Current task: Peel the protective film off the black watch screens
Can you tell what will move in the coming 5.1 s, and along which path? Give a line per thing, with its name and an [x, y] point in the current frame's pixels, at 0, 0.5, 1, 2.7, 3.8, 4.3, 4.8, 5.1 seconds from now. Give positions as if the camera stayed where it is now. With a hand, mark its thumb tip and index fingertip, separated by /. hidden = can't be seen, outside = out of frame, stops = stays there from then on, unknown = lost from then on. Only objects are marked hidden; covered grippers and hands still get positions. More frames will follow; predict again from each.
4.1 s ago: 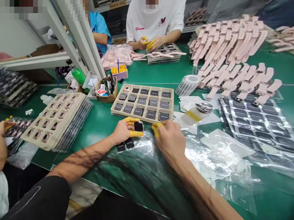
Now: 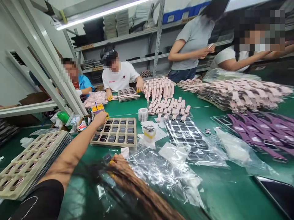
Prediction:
pink smartwatch body with black screen: hidden hidden [106, 153] [111, 158] [108, 155] [107, 155] [93, 144] [96, 147]
white cleaning cloth: [125, 152] [125, 152] hidden hidden [128, 147] [117, 153] stops
left hand: [111, 119]/[109, 118] [109, 120]/[108, 117] [113, 158]/[111, 151] [118, 169]/[118, 156] [117, 166]/[116, 152] [116, 163]/[115, 151] [106, 149]/[104, 140] [108, 152]/[108, 144]

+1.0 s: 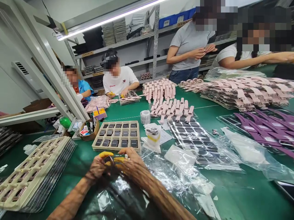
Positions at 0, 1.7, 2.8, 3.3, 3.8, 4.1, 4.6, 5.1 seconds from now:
pink smartwatch body with black screen: [108, 160] [114, 165] [110, 162] [109, 162] [95, 150] [99, 154] [102, 157] [103, 159]
white cleaning cloth: hidden hidden [132, 153] [120, 159] stops
left hand: [116, 165]/[114, 158] [122, 177]/[121, 163] [121, 173]/[119, 158] [119, 170]/[118, 157] [108, 155]/[106, 146] [111, 158]/[110, 150] [114, 161]/[112, 153] [116, 164]/[114, 154]

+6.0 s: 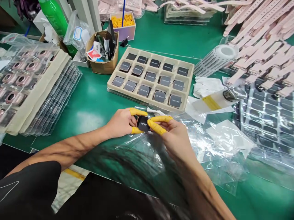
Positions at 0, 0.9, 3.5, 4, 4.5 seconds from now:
clear plastic tray of watches: [22, 76] [22, 76] hidden hidden [65, 54]
right hand: [148, 122]/[151, 120] [145, 122]/[149, 120] [129, 137]/[127, 125] stops

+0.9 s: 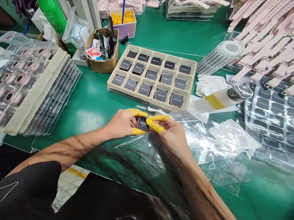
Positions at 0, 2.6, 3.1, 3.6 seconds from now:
clear plastic tray of watches: [21, 76] hidden hidden [63, 52]
right hand: [146, 121]/[150, 119] [130, 136]/[128, 125] stops

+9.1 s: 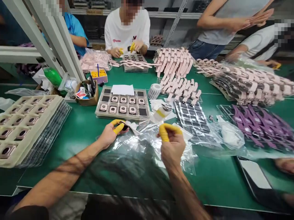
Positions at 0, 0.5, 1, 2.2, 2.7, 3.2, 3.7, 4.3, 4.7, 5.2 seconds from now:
pink smartwatch body with black screen: [122, 126] [129, 137] [121, 129] [124, 132] [126, 132] [98, 107] [110, 117] stops
white cleaning cloth: [132, 126] [132, 126] [132, 126] [124, 127] [131, 125] [124, 133] [131, 128] [138, 123] stops
left hand: [126, 124]/[125, 123] [136, 140]/[133, 137] [129, 139]/[126, 125] [129, 140]/[126, 128] [129, 141]/[125, 129] [104, 110]/[98, 105] [117, 123]/[108, 116] stops
right hand: [153, 126]/[155, 124] [134, 132]/[137, 130] [145, 136]/[144, 132] [128, 129]/[125, 129] [130, 125]/[131, 126] [121, 132]/[119, 127] [120, 130]/[119, 126] [115, 128]/[117, 125] [119, 128]/[118, 128] [122, 137]/[119, 140]

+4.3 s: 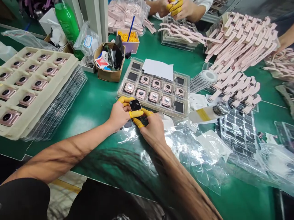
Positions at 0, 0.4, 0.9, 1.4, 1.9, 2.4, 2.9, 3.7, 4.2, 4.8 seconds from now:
pink smartwatch body with black screen: [135, 105] [135, 106] [135, 104] [145, 122] [145, 126] [146, 126] [146, 126] [144, 108] [180, 96] [183, 104]
dark screen protective film: hidden hidden hidden [153, 125] [147, 126] [146, 127] [146, 126] [141, 107] [163, 106] [183, 104]
left hand: [145, 115]/[132, 102] [146, 115]/[132, 101] [146, 114]/[132, 100] [149, 135]/[146, 120] [150, 137]/[147, 122] [150, 137]/[147, 122] [150, 137]/[148, 122] [149, 105]/[135, 104] [183, 95]/[180, 92] [167, 96]/[166, 95]
right hand: [136, 119]/[137, 115] [140, 119]/[138, 119] [145, 132]/[140, 134] [157, 124]/[158, 123] [151, 123]/[152, 124] [152, 123]/[151, 124] [150, 123]/[152, 123] [143, 128]/[143, 127] [130, 135]/[129, 132] [141, 133]/[138, 128]

